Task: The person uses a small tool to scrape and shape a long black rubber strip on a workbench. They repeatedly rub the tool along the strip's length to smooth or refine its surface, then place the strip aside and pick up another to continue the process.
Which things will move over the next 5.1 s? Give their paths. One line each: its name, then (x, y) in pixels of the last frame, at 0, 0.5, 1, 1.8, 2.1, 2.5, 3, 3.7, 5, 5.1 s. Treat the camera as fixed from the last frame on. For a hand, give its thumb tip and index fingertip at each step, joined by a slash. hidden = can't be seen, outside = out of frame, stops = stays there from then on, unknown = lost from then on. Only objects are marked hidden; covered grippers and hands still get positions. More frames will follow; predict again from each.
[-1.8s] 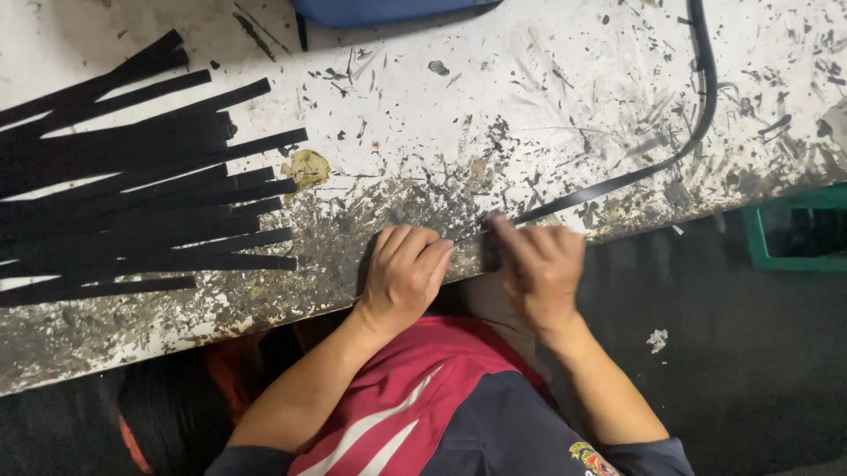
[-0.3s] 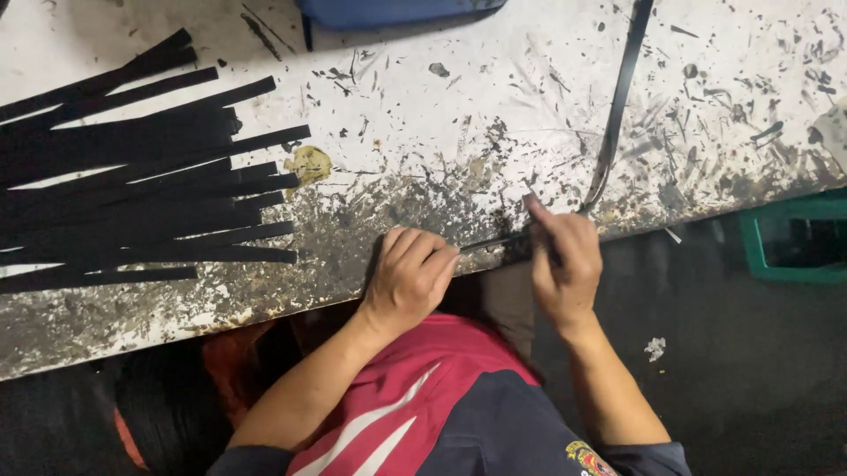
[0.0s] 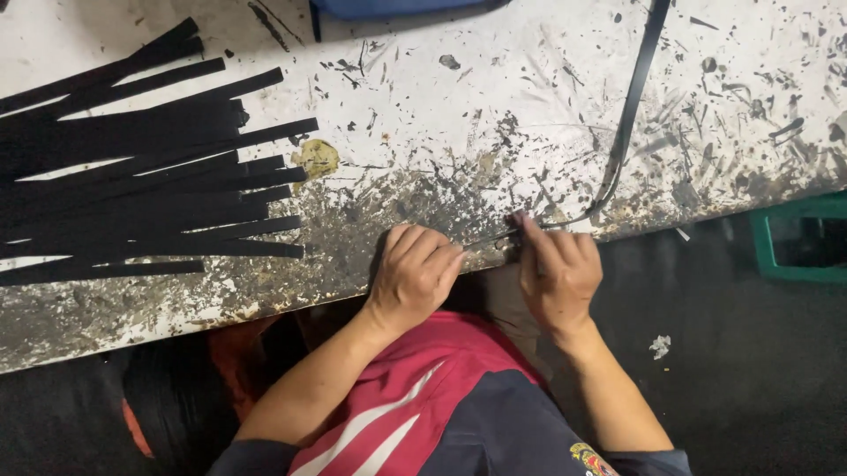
long black rubber strip: (614, 165) (614, 170) (607, 164) (572, 143) (565, 135) (568, 133) (561, 132) (594, 103) (577, 140) (570, 145)
left hand: (461, 251)/(459, 252) (453, 254)/(453, 256) (452, 253)/(453, 253) (423, 258)/(423, 259) (442, 252)/(440, 255) (425, 254)/(424, 256) (421, 255)/(420, 256) (414, 256)/(411, 256) (435, 251)/(433, 252) (427, 253)/(424, 256)
right hand: (531, 239)/(523, 218) (476, 276)/(462, 250) (506, 256)/(492, 236) (509, 240)/(497, 223) (470, 251)/(456, 241) (468, 251)/(450, 238) (489, 234)/(474, 218) (503, 221)/(487, 207) (462, 254)/(444, 243) (498, 233)/(480, 216)

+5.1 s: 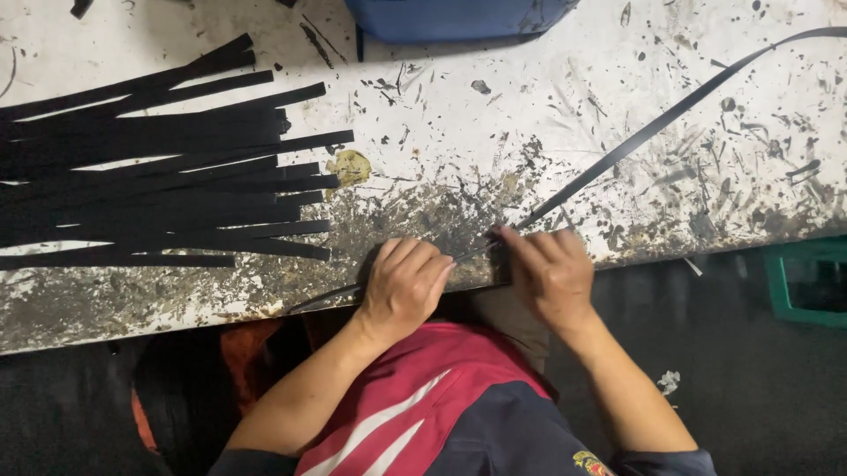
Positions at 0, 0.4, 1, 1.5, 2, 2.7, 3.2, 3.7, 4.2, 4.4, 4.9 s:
long black rubber strip: (596, 171) (592, 178) (598, 185) (599, 199) (574, 215) (571, 222) (576, 224) (579, 226) (565, 230) (569, 229) (550, 232)
left hand: (450, 263)/(446, 266) (447, 265)/(442, 268) (459, 259)/(456, 262) (451, 262)/(449, 265) (455, 260)/(451, 260) (454, 262)/(452, 265) (462, 263)/(458, 266) (465, 262)/(459, 267) (479, 257)/(478, 259) (460, 261)/(458, 263) (469, 254)/(466, 255)
right hand: (519, 249)/(504, 232) (529, 242)/(515, 227) (494, 266)/(475, 249) (542, 245)/(529, 229) (511, 258)/(496, 239) (483, 270)/(467, 256) (508, 266)/(496, 245) (549, 249)/(539, 232) (504, 266)/(491, 248) (554, 248)/(544, 230) (517, 258)/(504, 239)

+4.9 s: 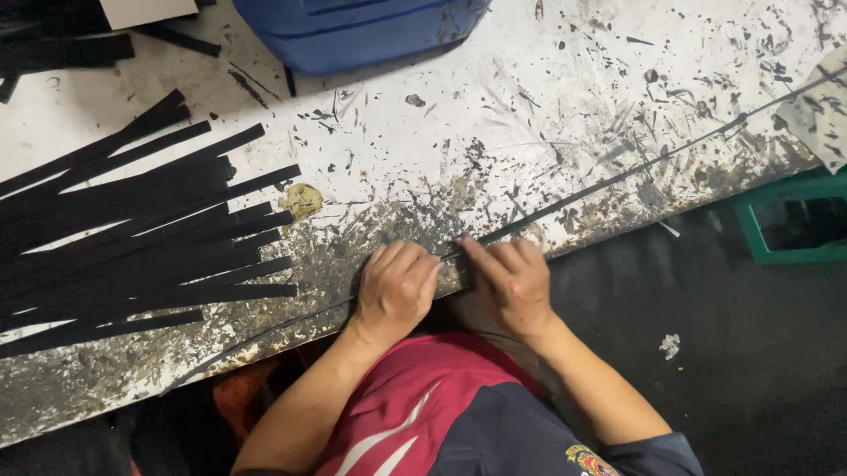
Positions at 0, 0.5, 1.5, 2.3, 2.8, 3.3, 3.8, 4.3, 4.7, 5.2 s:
long black rubber strip: (510, 229) (509, 227) (479, 246) (474, 249) (484, 242) (478, 242) (467, 245) (473, 247) (462, 252) (456, 256)
right hand: (483, 259)/(466, 244) (478, 264)/(462, 245) (502, 251)/(489, 237) (496, 253)/(483, 238) (473, 267)/(456, 252) (480, 261)/(462, 244) (494, 252)/(483, 235) (465, 271)/(449, 256) (472, 268)/(453, 251) (497, 255)/(482, 243)

